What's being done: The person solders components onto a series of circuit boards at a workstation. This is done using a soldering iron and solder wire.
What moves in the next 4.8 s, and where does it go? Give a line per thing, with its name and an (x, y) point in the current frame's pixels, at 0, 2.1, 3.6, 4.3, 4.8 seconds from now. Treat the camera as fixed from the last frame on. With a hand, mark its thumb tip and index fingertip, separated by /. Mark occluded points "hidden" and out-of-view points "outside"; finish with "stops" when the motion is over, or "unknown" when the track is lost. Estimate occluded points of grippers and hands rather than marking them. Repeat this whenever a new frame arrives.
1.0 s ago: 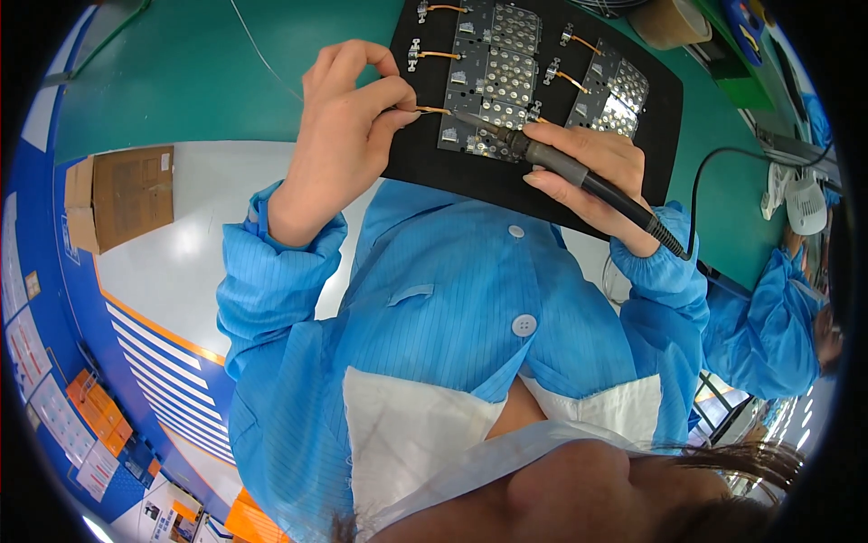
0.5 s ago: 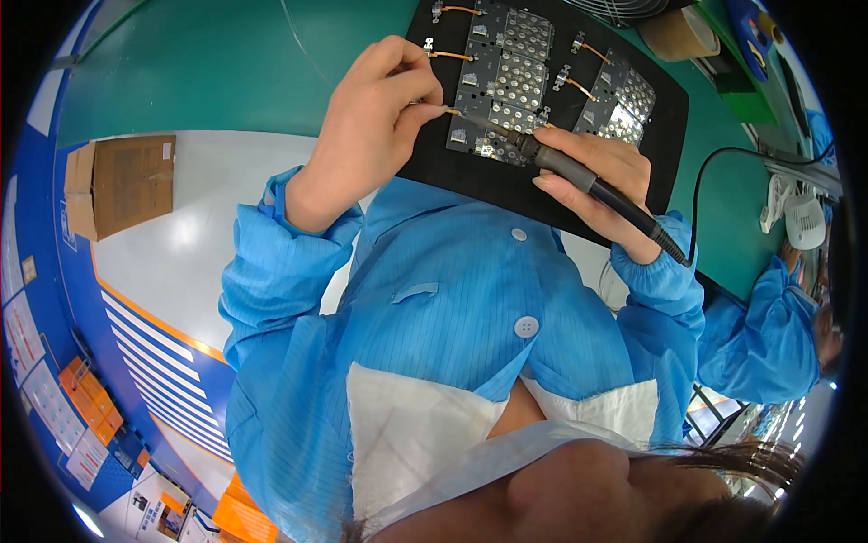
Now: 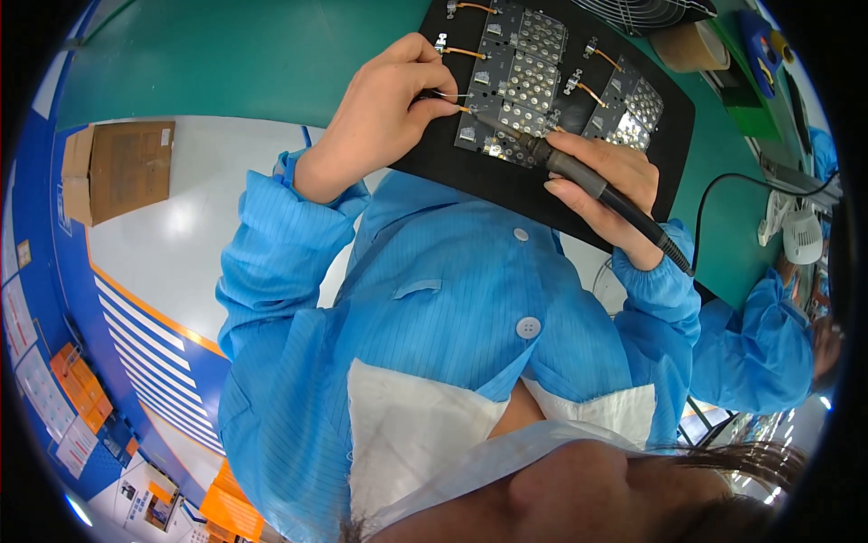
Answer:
black soldering iron: (585, 178) (588, 172) (593, 171) (750, 178) (672, 169)
thin silver solder wire: (355, 37) (455, 92) (454, 96) outside (259, 20)
left hand: (446, 105)/(444, 96) (452, 101)/(449, 93) (452, 105)/(449, 95) (395, 83)/(393, 84) (402, 97)/(407, 92)
right hand: (544, 189)/(550, 136) (551, 187)/(556, 134) (557, 187)/(560, 133) (740, 155)/(752, 140) (643, 149)/(666, 117)

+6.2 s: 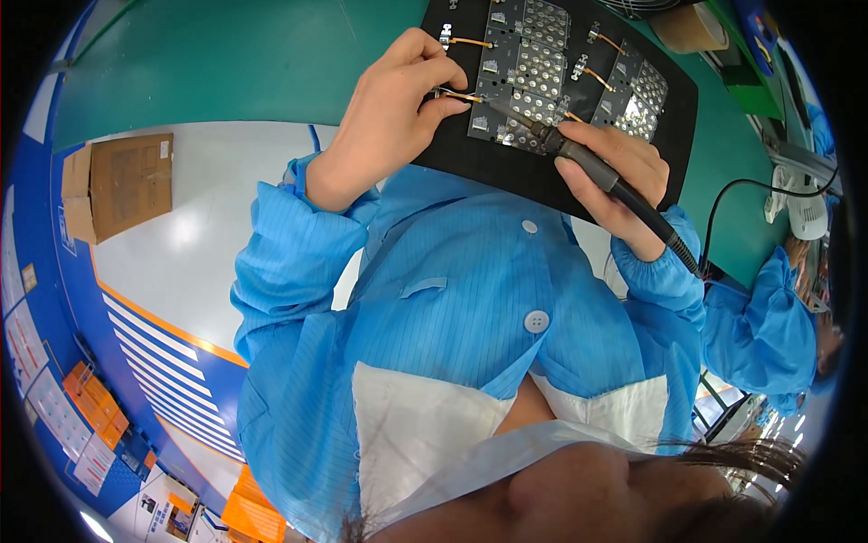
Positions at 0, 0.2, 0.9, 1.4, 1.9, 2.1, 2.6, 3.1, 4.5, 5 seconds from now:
black soldering iron: (595, 170) (595, 170) (598, 170) (601, 170) (749, 194) (738, 127) (701, 180) (669, 171) (689, 150) (688, 148)
thin silver solder wire: (358, 38) (359, 39) (354, 32) (350, 28) outside outside outside outside outside outside

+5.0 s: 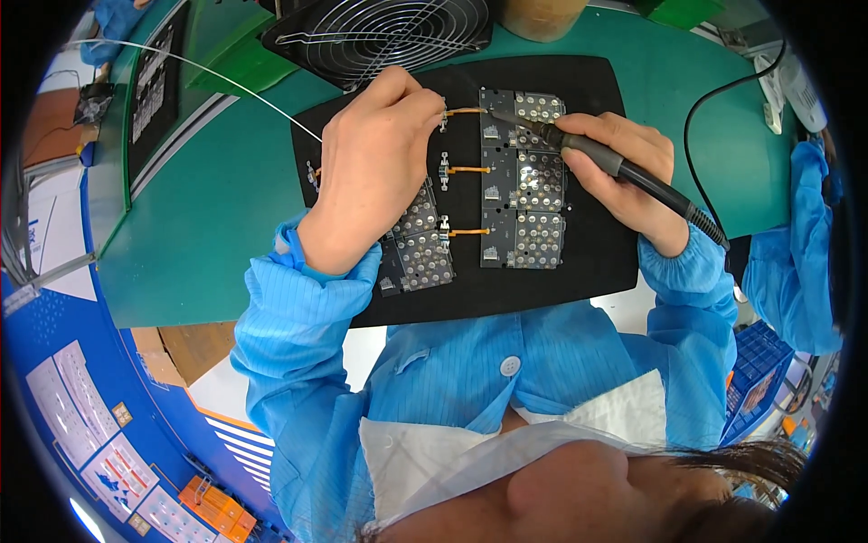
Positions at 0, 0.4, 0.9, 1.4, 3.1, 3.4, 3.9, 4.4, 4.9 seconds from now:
black soldering iron: (605, 157) (607, 159) (607, 162) (606, 161) (627, 160) (669, 142) (661, 76) (605, 215) (605, 221)
thin silver solder wire: (258, 96) (275, 96) (287, 111) (285, 106) (287, 110) (286, 110) (245, 101) (244, 168) (251, 159)
left hand: (430, 116)/(435, 109) (454, 112)/(454, 99) (463, 114)/(465, 102) (464, 114)/(464, 106) (467, 116)/(467, 105) (467, 114)/(471, 98) (423, 129)/(418, 122) (418, 184)/(422, 178) unknown
right hand: (566, 155)/(564, 123) (568, 155)/(564, 122) (567, 159)/(565, 124) (568, 161)/(564, 124) (586, 159)/(585, 124) (636, 130)/(631, 99) (641, 70)/(647, 35) (565, 209)/(570, 179) unknown

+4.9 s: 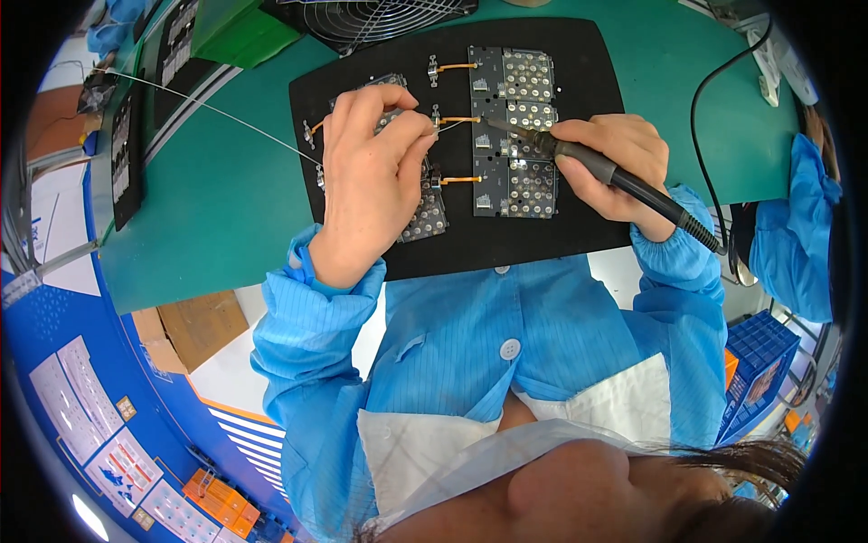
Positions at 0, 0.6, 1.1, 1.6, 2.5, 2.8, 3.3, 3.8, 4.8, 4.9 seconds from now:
black soldering iron: (598, 164) (598, 171) (594, 169) (617, 148) (625, 137) stops
thin silver solder wire: (252, 118) (261, 107) (250, 99) (136, 235) (170, 130) stops

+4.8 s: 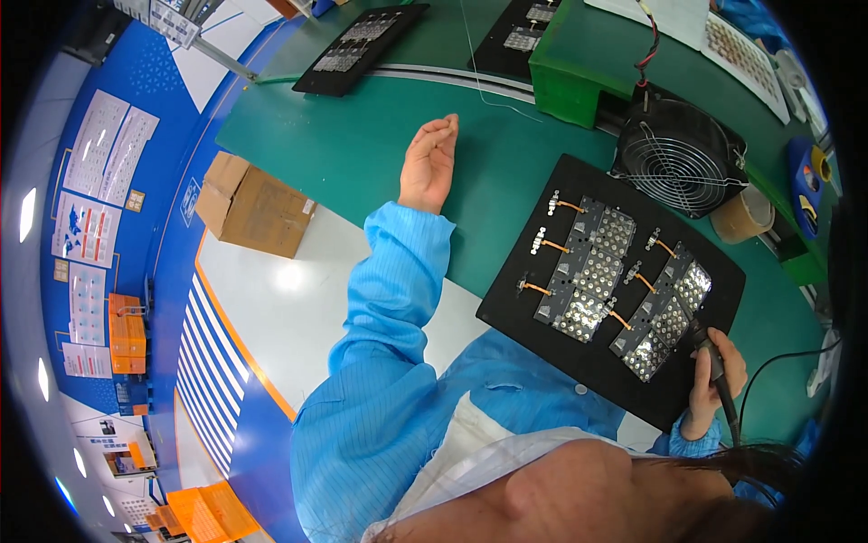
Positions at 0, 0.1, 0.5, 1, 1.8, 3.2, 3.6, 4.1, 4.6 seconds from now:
black soldering iron: (713, 362) (713, 359) (712, 365) (725, 353) (735, 354) (701, 373) (692, 358) stops
thin silver solder wire: (477, 81) (477, 81) (477, 81) (476, 79) (457, 136) (598, 217) (615, 202) (622, 197) (622, 190)
left hand: (443, 130)/(441, 124) (442, 132)/(440, 126) (454, 131)/(458, 121) (513, 125)/(517, 113) (564, 239)/(563, 239) (598, 280)/(607, 276) (616, 270)/(627, 268) (618, 271)/(627, 268) (626, 268)/(633, 265)
right hand: (700, 355)/(711, 337) (699, 353)/(709, 335) (698, 355)/(709, 337) (718, 345)/(725, 326) (723, 365)/(738, 330) (673, 375)/(704, 338) (674, 338)/(686, 321) (671, 341)/(682, 323) (673, 345)/(684, 326)

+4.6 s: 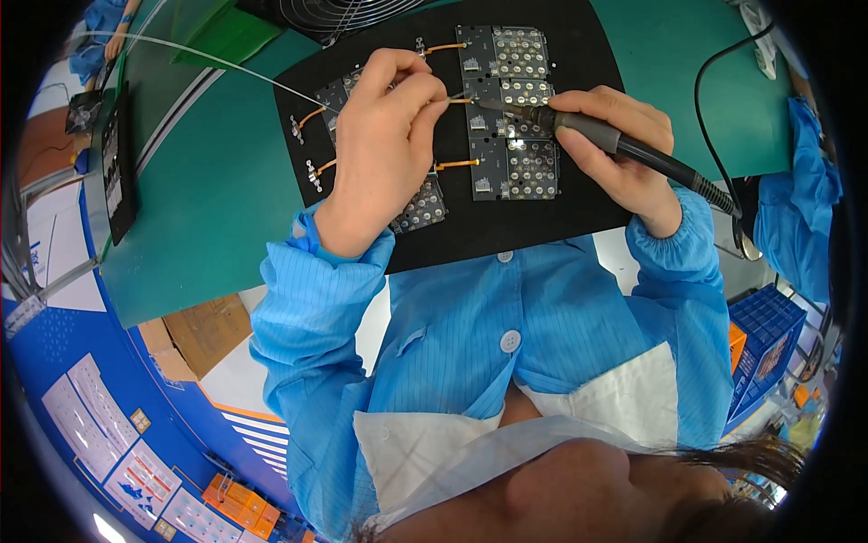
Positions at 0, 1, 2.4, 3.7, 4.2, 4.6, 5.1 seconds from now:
black soldering iron: (605, 137) (606, 139) (606, 138) outside (601, 147) (590, 156) (574, 182)
thin silver solder wire: (264, 79) (269, 95) (262, 92) (221, 73) (249, 48) (271, 25) (204, 136)
left hand: (434, 103)/(434, 94) (449, 104)/(445, 94) (450, 107)/(446, 97) (420, 109)/(410, 106) (518, 198)/(513, 190) (509, 219)/(520, 203) (438, 236)/(442, 206)
right hand: (562, 135)/(556, 103) (564, 137)/(558, 105) (563, 136)/(560, 105) outside (569, 163)/(561, 103) (558, 182)/(550, 118) (546, 194)/(524, 144)

